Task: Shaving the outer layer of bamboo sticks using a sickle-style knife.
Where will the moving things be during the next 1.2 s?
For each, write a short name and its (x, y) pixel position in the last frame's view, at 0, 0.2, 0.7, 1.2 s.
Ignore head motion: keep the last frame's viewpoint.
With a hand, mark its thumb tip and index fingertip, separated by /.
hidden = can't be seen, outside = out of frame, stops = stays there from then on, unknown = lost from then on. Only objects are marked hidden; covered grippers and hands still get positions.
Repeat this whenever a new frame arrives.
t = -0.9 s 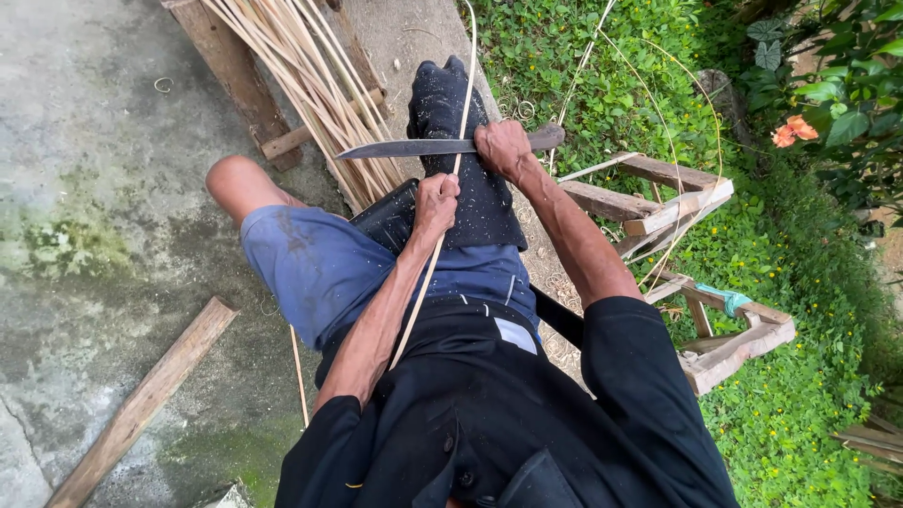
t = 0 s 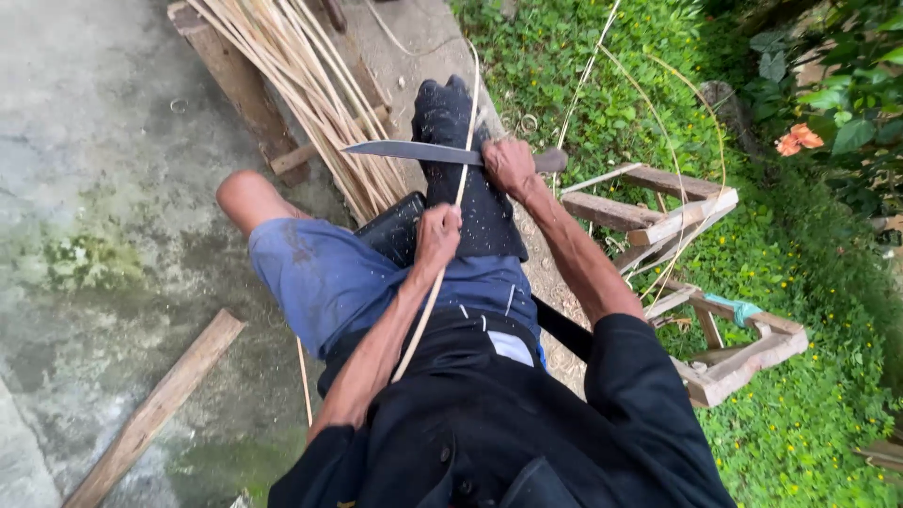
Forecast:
thin bamboo strip: (454, 214) (453, 189) (454, 193) (455, 224)
left hand: (454, 210)/(456, 223) (452, 186)/(451, 201) (453, 190)/(454, 207) (457, 217)/(456, 235)

